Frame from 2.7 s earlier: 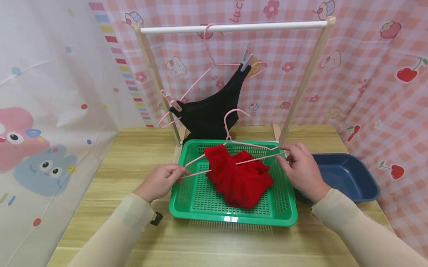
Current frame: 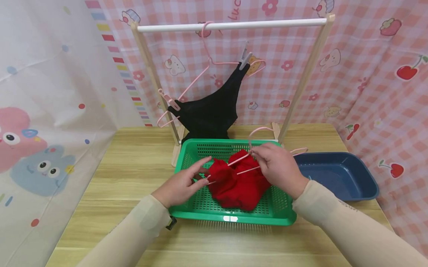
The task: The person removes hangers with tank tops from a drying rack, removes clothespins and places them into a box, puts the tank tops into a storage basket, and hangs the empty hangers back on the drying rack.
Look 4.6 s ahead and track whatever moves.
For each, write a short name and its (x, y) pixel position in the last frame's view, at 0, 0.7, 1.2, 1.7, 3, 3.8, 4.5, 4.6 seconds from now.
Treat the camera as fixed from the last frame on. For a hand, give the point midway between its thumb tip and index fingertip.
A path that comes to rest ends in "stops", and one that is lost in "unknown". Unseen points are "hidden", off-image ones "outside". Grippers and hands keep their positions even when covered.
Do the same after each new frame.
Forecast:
pink hanger: (251, 159) (251, 159) (252, 159) (254, 159) (265, 154) (267, 152) stops
left hand: (210, 168) (214, 177) (209, 178) (206, 177) (202, 176) stops
right hand: (247, 154) (246, 155) (247, 155) (249, 152) (261, 147) (263, 144) stops

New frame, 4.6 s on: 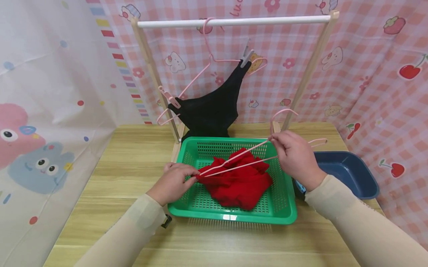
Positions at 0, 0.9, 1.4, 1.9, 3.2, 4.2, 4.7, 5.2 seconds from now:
pink hanger: (269, 149) (270, 148) (270, 147) (266, 144) (253, 105) (261, 75) (265, 74) (265, 76)
right hand: (266, 140) (268, 138) (267, 136) (264, 132) (252, 90) (263, 57) (267, 56) (266, 63)

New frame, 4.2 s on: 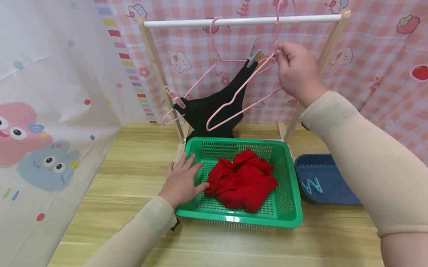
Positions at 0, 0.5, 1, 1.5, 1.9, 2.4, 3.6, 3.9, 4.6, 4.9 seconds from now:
pink hanger: (269, 76) (272, 74) (272, 77) (271, 80) (271, 79) (279, 77) stops
right hand: (271, 56) (274, 56) (273, 63) (274, 68) (276, 68) (277, 87) (271, 160) stops

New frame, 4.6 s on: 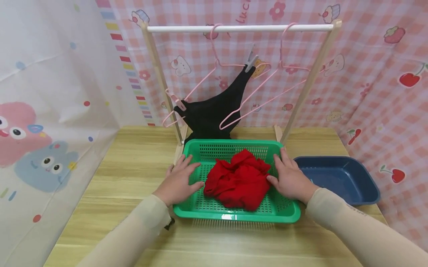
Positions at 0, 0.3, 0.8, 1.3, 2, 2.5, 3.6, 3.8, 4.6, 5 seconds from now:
gray clothespin: (251, 62) (251, 62) (251, 62) (251, 62) (252, 62) (252, 61) (252, 61) (252, 57) (251, 52) (253, 56)
left hand: (202, 171) (195, 166) (177, 147) (172, 128) (182, 118) (189, 118) stops

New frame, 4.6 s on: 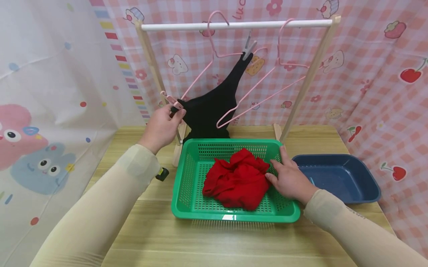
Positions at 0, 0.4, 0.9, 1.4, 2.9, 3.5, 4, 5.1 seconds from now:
pink hanger: (215, 67) (217, 70) (217, 78) (210, 86) (207, 131) (202, 130) (198, 133) (205, 153)
black tank top: (213, 108) (214, 110) (215, 116) (213, 121) (206, 136) (203, 137) (202, 138) (205, 142)
pink clothespin: (177, 105) (178, 106) (179, 112) (176, 121) (167, 159) (162, 161) (158, 162) (161, 171)
gray clothespin: (249, 50) (251, 53) (249, 61) (242, 69) (230, 123) (226, 122) (225, 123) (241, 144)
left hand: (186, 113) (187, 115) (187, 120) (184, 128) (171, 156) (166, 156) (162, 157) (166, 164)

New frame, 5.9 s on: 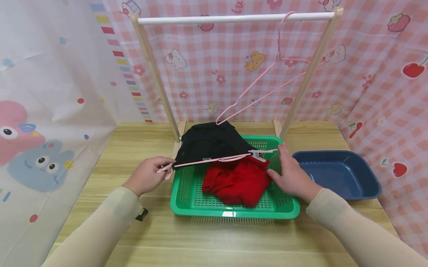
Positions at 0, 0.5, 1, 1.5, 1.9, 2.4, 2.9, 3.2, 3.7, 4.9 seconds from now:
pink hanger: (219, 159) (225, 164) (229, 166) (232, 167) stops
black tank top: (211, 143) (214, 145) (215, 145) (216, 146) (215, 147) (216, 147) (217, 147) (216, 147) (220, 146) (222, 149)
pink clothespin: (169, 172) (174, 174) (177, 176) (180, 176) stops
gray clothespin: (257, 155) (265, 161) (270, 164) (273, 165) stops
left hand: (174, 165) (178, 167) (181, 168) (185, 170) stops
right hand: (270, 156) (280, 151) (285, 144) (268, 128) (244, 124) (231, 125) (226, 131) (227, 130) (229, 126) (238, 155)

